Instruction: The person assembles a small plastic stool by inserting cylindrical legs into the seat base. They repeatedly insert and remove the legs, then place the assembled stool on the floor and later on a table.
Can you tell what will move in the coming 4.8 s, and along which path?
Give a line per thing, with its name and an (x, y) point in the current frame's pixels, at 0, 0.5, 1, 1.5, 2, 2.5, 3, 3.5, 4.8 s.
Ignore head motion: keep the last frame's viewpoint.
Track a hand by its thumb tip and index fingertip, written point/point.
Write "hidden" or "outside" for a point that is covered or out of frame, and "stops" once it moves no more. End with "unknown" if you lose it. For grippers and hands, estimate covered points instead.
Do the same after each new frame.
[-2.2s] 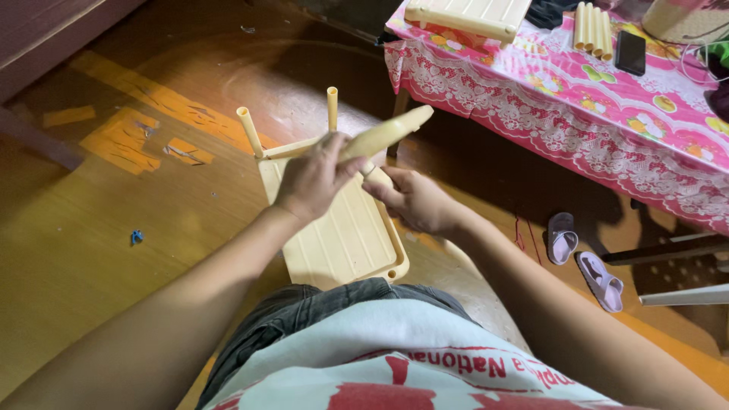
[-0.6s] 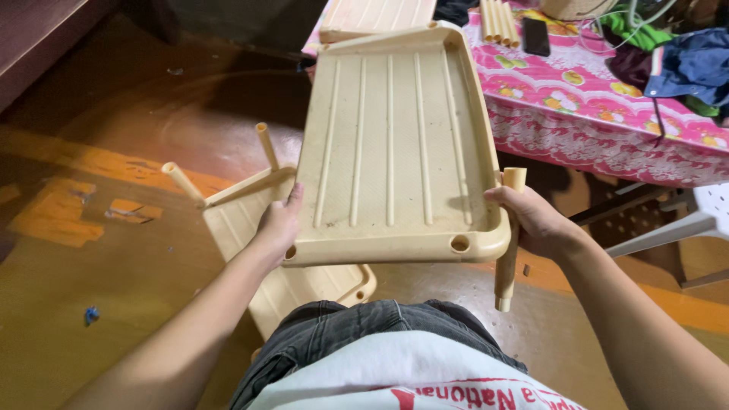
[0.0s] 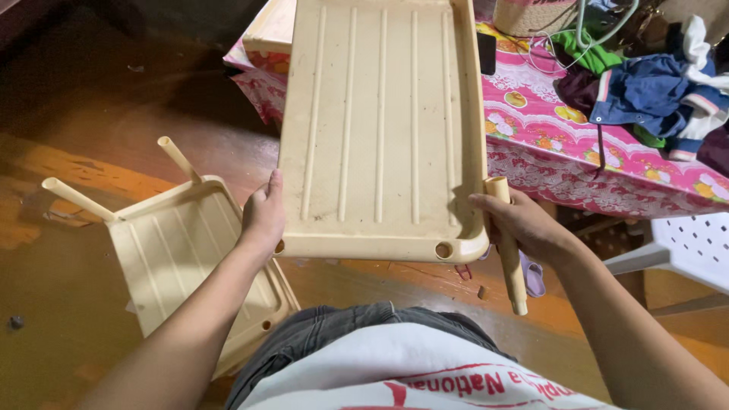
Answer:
cream plastic tray shelf: (382, 123) (378, 84) outside outside outside outside stops
cream plastic tube leg: (508, 246) (499, 181) (447, 80) (414, 41) (416, 45) (432, 33) (425, 6) (418, 11) (430, 6)
left hand: (276, 172)/(289, 191) (281, 145)/(290, 173) (266, 44)/(277, 70) (278, 12)/(269, 28) (284, 31)/(272, 38) (355, 17)/(345, 0) (409, 16)/(413, 31) (414, 43)/(419, 51) outside
right hand: (473, 198)/(473, 209) (462, 143)/(464, 158) (415, 53)/(420, 61) (384, 18)/(388, 28) (380, 32)/(386, 45) (405, 5)/(409, 22) (426, 10)/(426, 8) (414, 42)/(412, 36) outside

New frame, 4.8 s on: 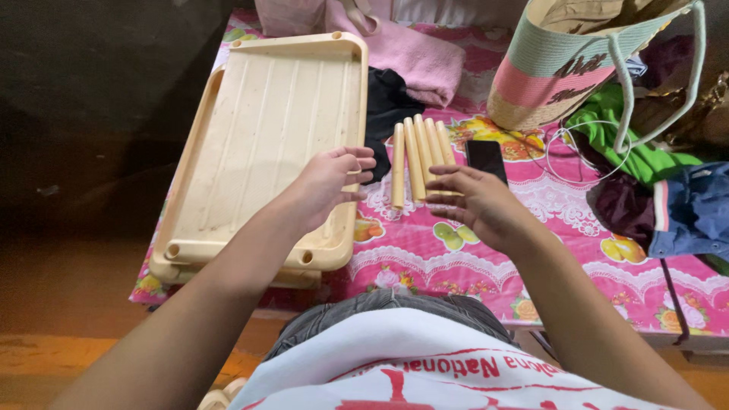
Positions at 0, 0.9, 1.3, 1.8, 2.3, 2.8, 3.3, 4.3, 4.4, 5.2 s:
left hand: (358, 167)/(371, 157) (272, 250)/(299, 233) (350, 320)/(362, 292) outside outside outside outside outside outside outside
right hand: (444, 180)/(432, 174) (427, 259)/(400, 247) (533, 311)/(489, 302) outside outside outside outside outside outside outside

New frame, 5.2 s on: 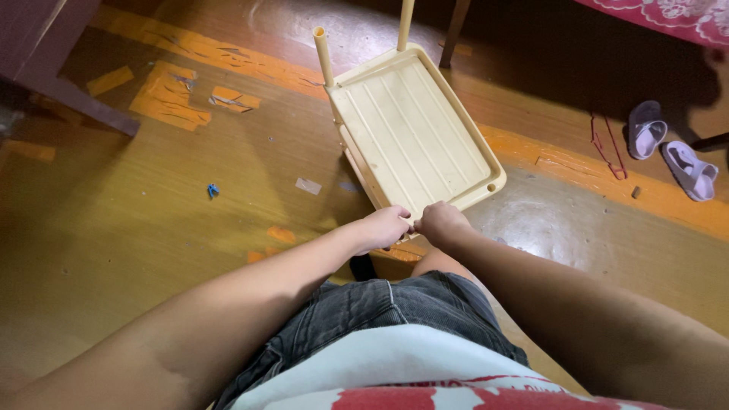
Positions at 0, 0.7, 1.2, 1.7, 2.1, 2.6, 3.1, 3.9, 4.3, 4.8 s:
cream plastic tube leg: (415, 227) (422, 214) hidden hidden hidden hidden hidden outside outside outside
left hand: (406, 225)/(410, 216) (390, 212)/(386, 184) (414, 185)/(415, 151) (605, 308)/(556, 272) outside outside outside outside outside outside
right hand: (414, 230)/(431, 230) (450, 186)/(460, 205) (571, 129)/(536, 166) outside/(722, 220) outside outside outside outside outside outside

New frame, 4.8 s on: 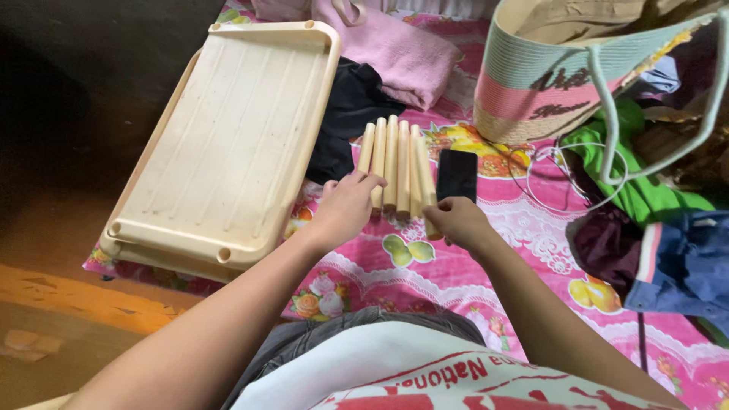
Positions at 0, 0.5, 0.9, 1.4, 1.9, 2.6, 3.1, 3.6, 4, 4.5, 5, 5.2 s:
left hand: (365, 201)/(379, 186) (348, 207)/(353, 196) (353, 204)/(358, 192) (352, 170)/(367, 162) (310, 234)/(334, 214) (197, 404)/(238, 363) outside outside outside outside outside outside
right hand: (424, 209)/(430, 219) (425, 211)/(440, 202) (434, 207)/(438, 201) (455, 176)/(443, 177) (453, 224)/(428, 221) (387, 389)/(357, 358) outside outside outside outside outside outside

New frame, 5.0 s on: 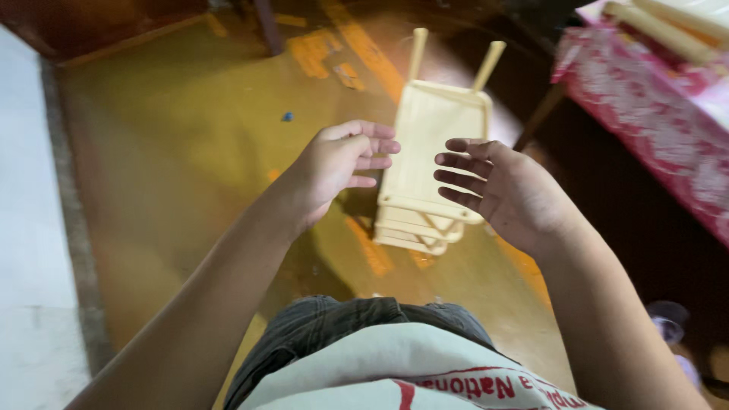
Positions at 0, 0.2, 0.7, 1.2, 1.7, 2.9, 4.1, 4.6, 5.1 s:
cream plastic tube leg: (417, 54) (417, 54) (417, 54) (417, 54) (417, 54) (417, 54) (389, 61) (391, 52) (387, 59)
left hand: (368, 139)/(392, 137) (322, 135)/(346, 136) (288, 105)/(309, 107) (291, 6)/(310, 17) outside (392, 55)/(396, 68) (393, 79)/(392, 82) (395, 77)/(392, 77) (392, 75)/(395, 82)
right hand: (479, 147)/(450, 148) (414, 134)/(391, 137) (375, 95)/(361, 105) outside outside (407, 52)/(401, 62) (392, 105)/(400, 115) (389, 91)/(400, 104) (397, 102)/(400, 110)

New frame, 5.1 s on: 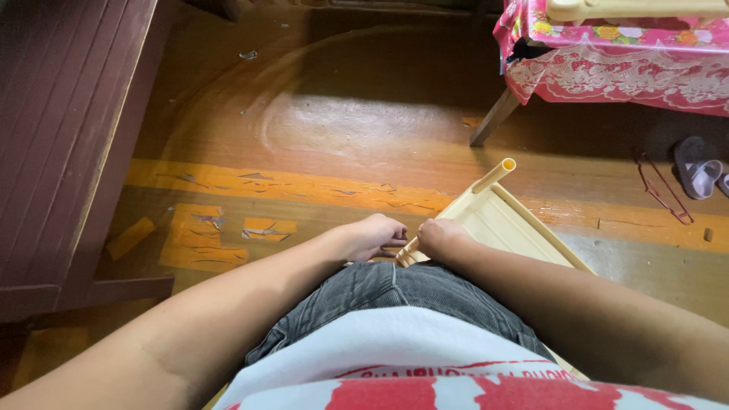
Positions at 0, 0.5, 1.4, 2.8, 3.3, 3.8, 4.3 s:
cream plastic tube leg: (410, 246) (415, 227) (514, 262) outside outside outside outside
left hand: (401, 233)/(409, 234) (404, 228)/(407, 224) (520, 278)/(504, 270) outside outside outside outside
right hand: (421, 242)/(429, 244) (421, 211)/(447, 230) (568, 222)/(542, 234) outside outside outside outside

